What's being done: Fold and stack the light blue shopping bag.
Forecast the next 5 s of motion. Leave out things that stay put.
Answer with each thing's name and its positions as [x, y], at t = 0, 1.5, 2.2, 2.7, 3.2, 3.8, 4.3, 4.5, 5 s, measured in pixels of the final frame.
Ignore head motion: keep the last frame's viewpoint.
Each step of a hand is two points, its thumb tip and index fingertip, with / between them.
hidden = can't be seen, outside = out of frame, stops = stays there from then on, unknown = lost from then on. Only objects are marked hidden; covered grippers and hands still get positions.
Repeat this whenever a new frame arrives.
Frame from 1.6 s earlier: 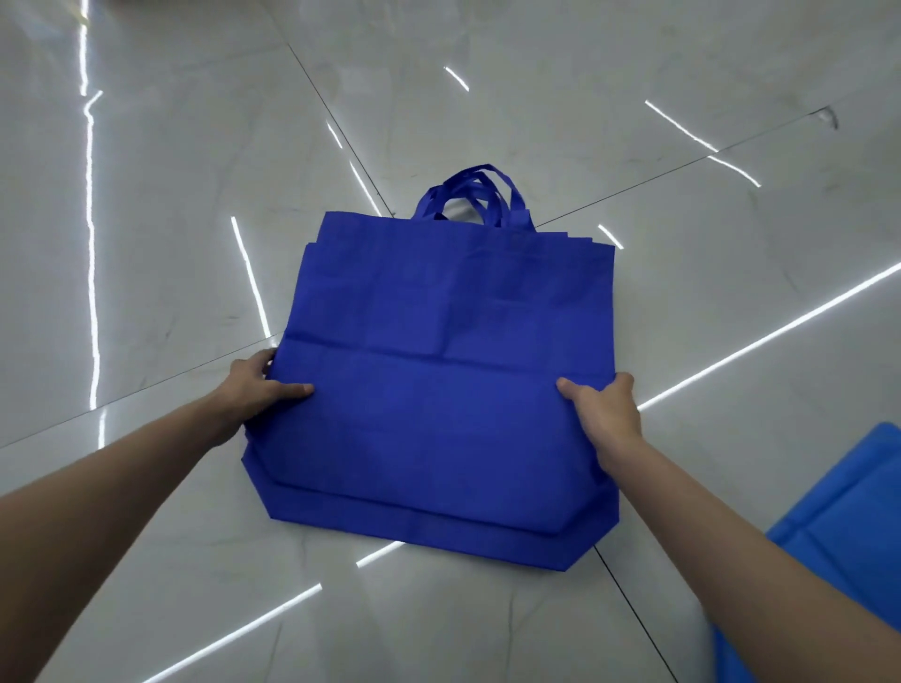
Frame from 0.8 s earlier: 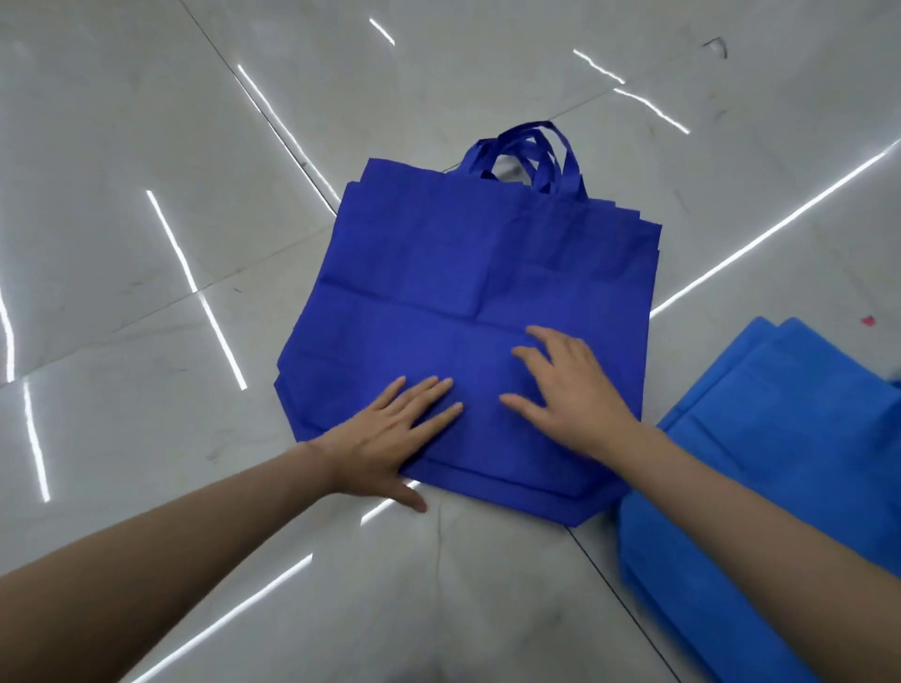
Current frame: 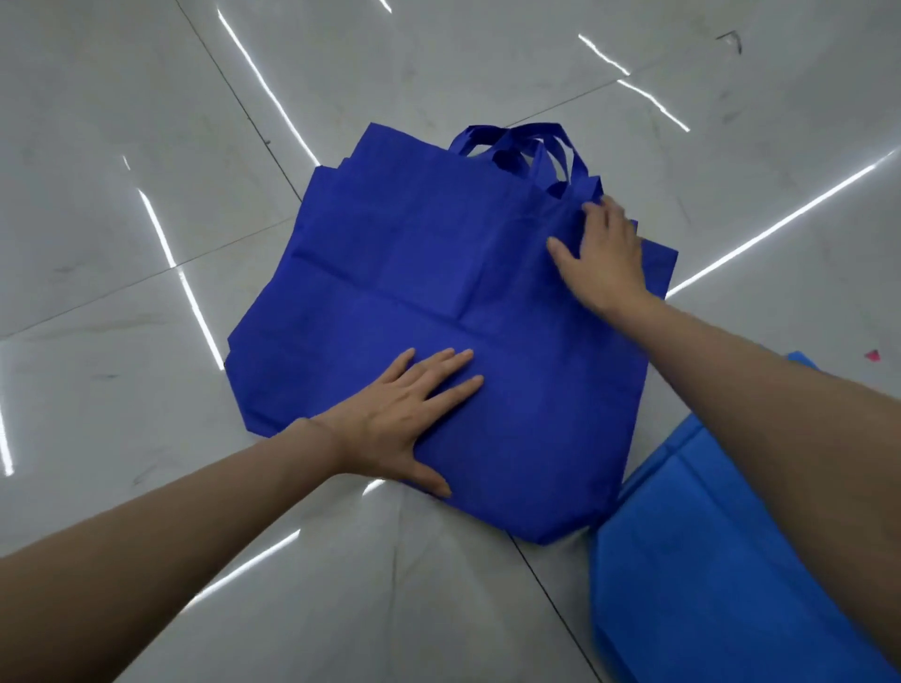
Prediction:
dark blue shopping bag: [458, 327] [453, 306] stops
light blue shopping bag: [732, 563] [732, 563] [793, 596] [799, 587] [807, 581] [852, 616] [852, 642] [826, 621] [872, 619]
left hand: [453, 485]/[482, 372] [651, 657]/[698, 549] outside/[696, 632] outside/[706, 663] outside/[717, 646] outside/[770, 670] [758, 648]/[756, 654] [741, 674]/[752, 671] [770, 603]/[740, 583]
right hand: [550, 239]/[587, 205] outside/[732, 668] outside outside outside outside outside outside outside

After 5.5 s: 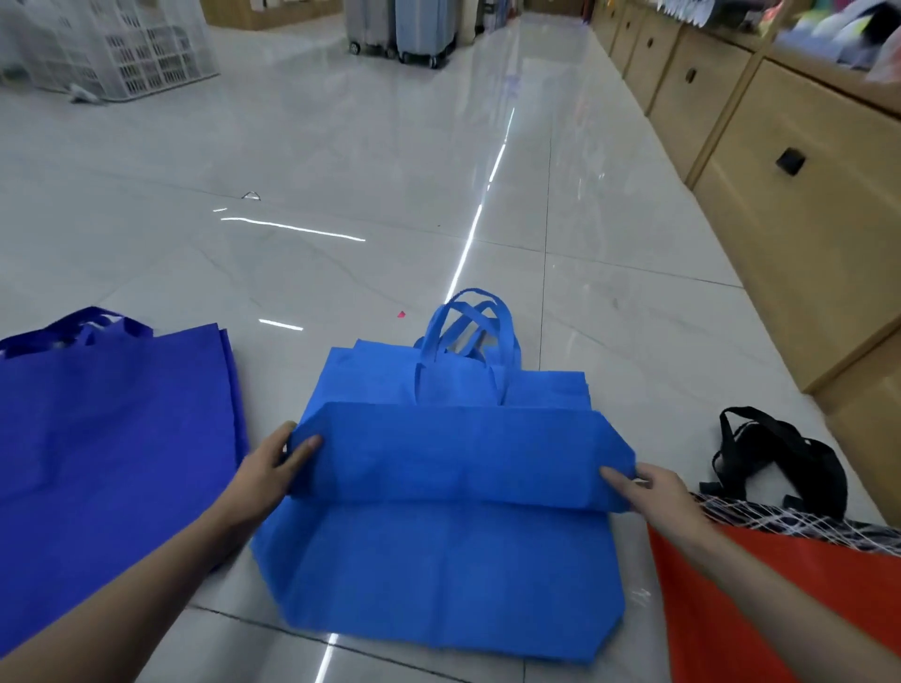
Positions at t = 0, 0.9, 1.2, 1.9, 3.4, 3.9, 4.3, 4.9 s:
light blue shopping bag: [459, 448] [449, 472] [451, 473] [449, 470] [438, 528] [448, 519] [441, 525] [449, 540]
left hand: [320, 433]/[312, 455] [331, 450]/[295, 457] [332, 463]/[295, 446] [398, 499]/[372, 455] [429, 474]/[408, 450] [404, 496]/[397, 457] [377, 444]/[380, 434] [427, 456]/[408, 461]
right hand: [600, 472]/[610, 487] [578, 454]/[594, 474] [579, 454]/[601, 467] [517, 471]/[538, 438] [475, 429]/[489, 427] [524, 388]/[516, 356] [484, 510]/[466, 520] [509, 531]/[488, 518]

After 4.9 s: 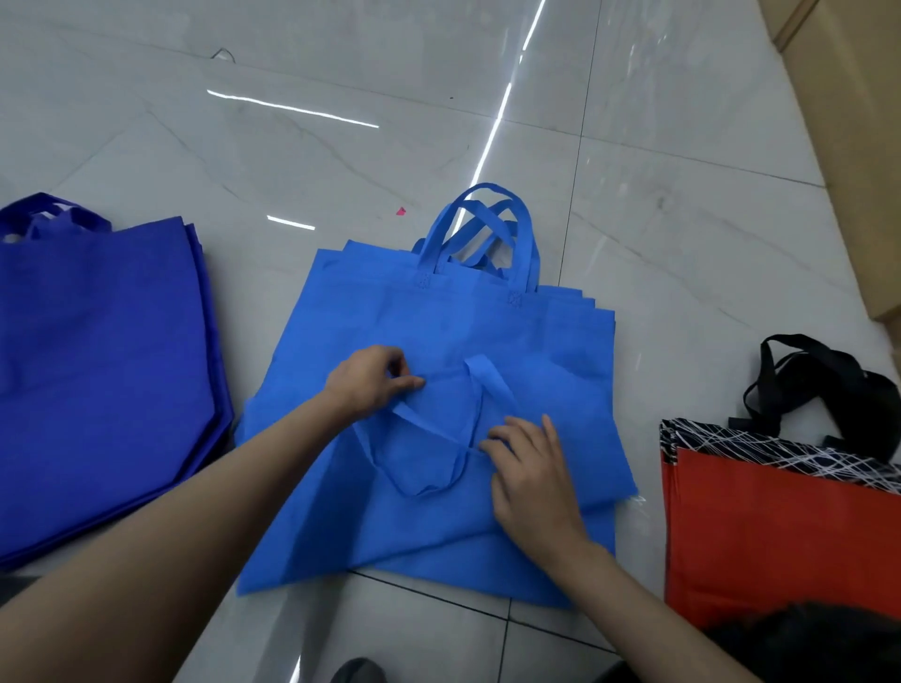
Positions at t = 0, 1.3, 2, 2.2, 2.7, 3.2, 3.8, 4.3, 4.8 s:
light blue shopping bag: [443, 465] [423, 415] [423, 434] [435, 396] [450, 343] [454, 344] [449, 376] [599, 317] [673, 312]
left hand: [423, 377]/[401, 382] [399, 410]/[387, 374] [384, 426]/[372, 409] [359, 377]/[371, 404] [390, 369]/[364, 394] [433, 375]/[421, 340] [414, 365]/[413, 364] [488, 322]/[486, 300] [513, 374]/[482, 331]
right hand: [507, 462]/[486, 446] [485, 486]/[424, 440] [480, 469]/[434, 415] [473, 428]/[464, 416] [499, 367]/[511, 381] [436, 372]/[447, 340] [496, 389]/[515, 351] [659, 325]/[655, 325] [734, 315]/[769, 308]

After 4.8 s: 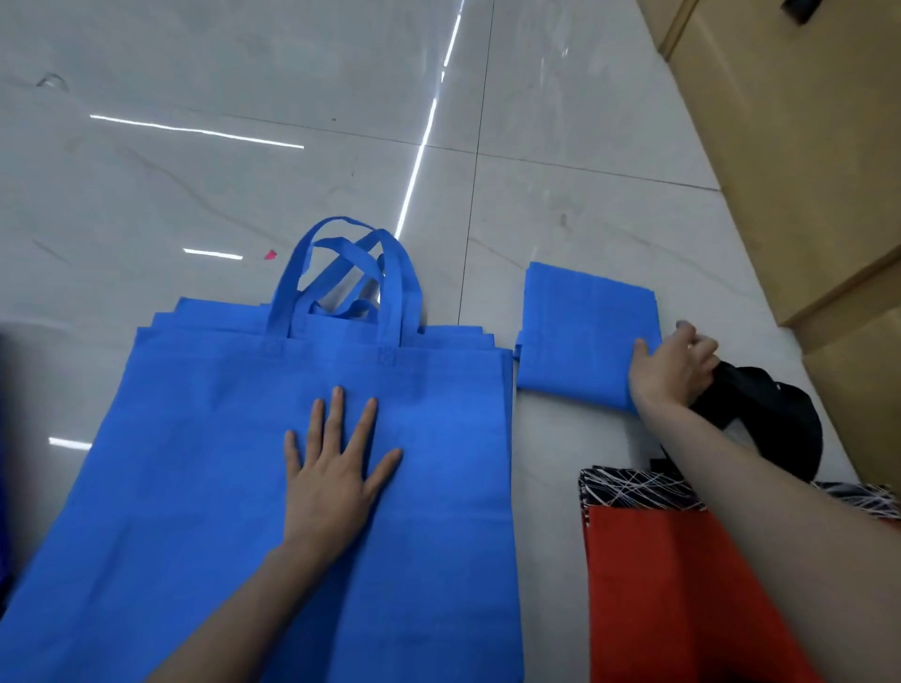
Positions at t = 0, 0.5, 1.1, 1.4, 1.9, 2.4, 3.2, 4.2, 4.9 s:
light blue shopping bag: [324, 500] [324, 500] [274, 557] [213, 530] [186, 499] [271, 431] [281, 431] [291, 542] [268, 541]
left hand: [395, 454]/[366, 394] [380, 444]/[364, 400] [285, 589]/[298, 535] [120, 616]/[191, 531] [46, 467]/[55, 474] [114, 412]/[106, 424] [261, 456]/[250, 406] [288, 519]/[275, 495] [276, 555]/[286, 451]
right hand: [646, 340]/[679, 329] [526, 366]/[536, 335] outside/[381, 650] [426, 481]/[451, 507] [478, 332]/[437, 409] [488, 406]/[490, 438] [294, 430]/[299, 376] [397, 459]/[425, 467] [346, 333]/[353, 308]

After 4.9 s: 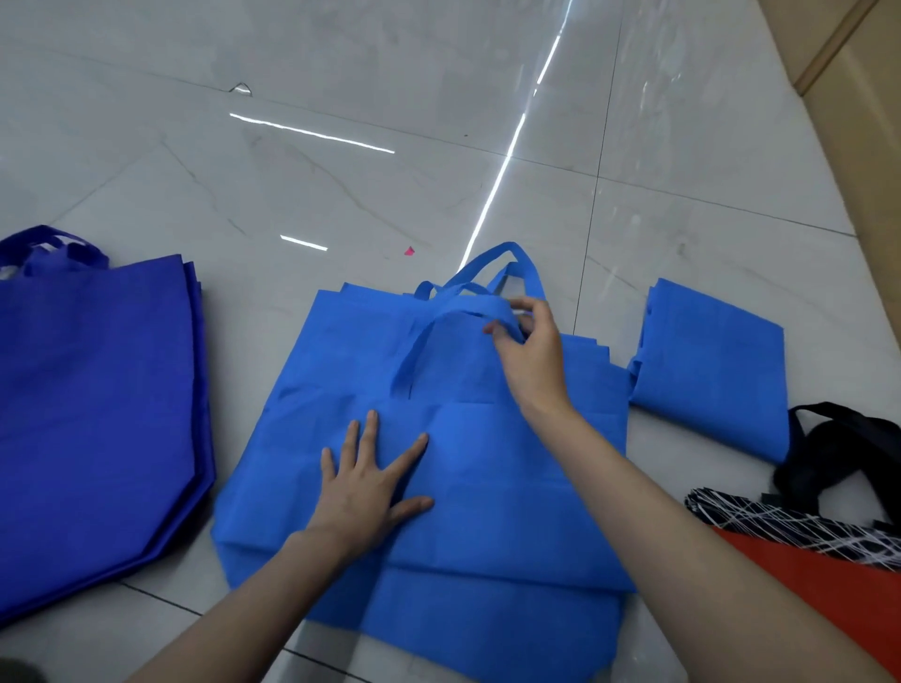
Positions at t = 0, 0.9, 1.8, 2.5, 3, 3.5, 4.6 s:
light blue shopping bag: [443, 486] [447, 460] [448, 467] [455, 486] [514, 403] [519, 414] [479, 454]
left hand: [432, 502]/[420, 422] [425, 458]/[377, 395] [420, 444]/[419, 410] [290, 462]/[265, 491] [300, 393]/[339, 414] [472, 400]/[456, 396] [459, 464]/[449, 437]
right hand: [492, 328]/[501, 306] [444, 527]/[469, 481] [440, 491]/[443, 461] [451, 543]/[436, 496] [482, 459]/[469, 453] [532, 474]/[530, 456] [484, 433]/[486, 399]

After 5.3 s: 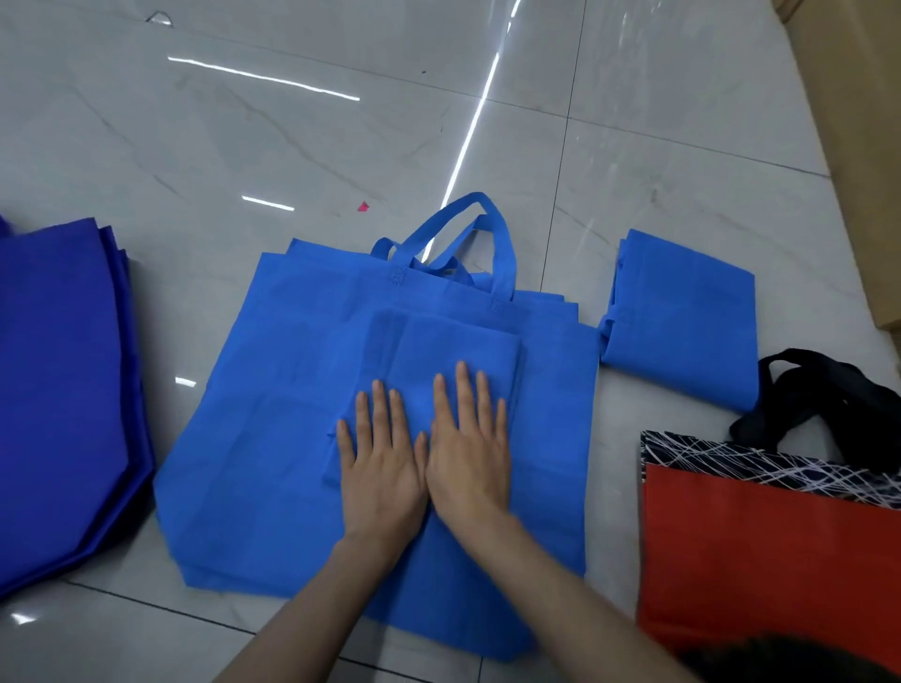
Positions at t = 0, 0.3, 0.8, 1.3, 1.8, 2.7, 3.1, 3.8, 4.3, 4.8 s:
light blue shopping bag: [429, 406] [434, 412] [445, 441] [602, 354] [686, 311] [701, 298] [693, 301] stops
light blue shopping bag: [303, 415] [303, 415] [303, 415] [303, 415] [303, 415] [303, 415] [411, 430] [366, 412] [357, 420] [343, 401]
left hand: [415, 423]/[386, 406] [414, 440]/[388, 396] [373, 438]/[368, 425] [544, 350]/[546, 361] [655, 336]/[628, 295] [537, 348]/[517, 327] [419, 451]/[396, 417] [365, 472]/[347, 411] [355, 566]/[376, 466] [334, 541]/[340, 470]
right hand: [429, 421]/[447, 372] [464, 446]/[475, 409] [506, 427]/[518, 424] [663, 398]/[667, 392] [752, 336]/[774, 315] [637, 355]/[622, 322] [463, 493]/[473, 446] [412, 529]/[430, 472] [400, 549]/[413, 457] [491, 485]/[477, 476]

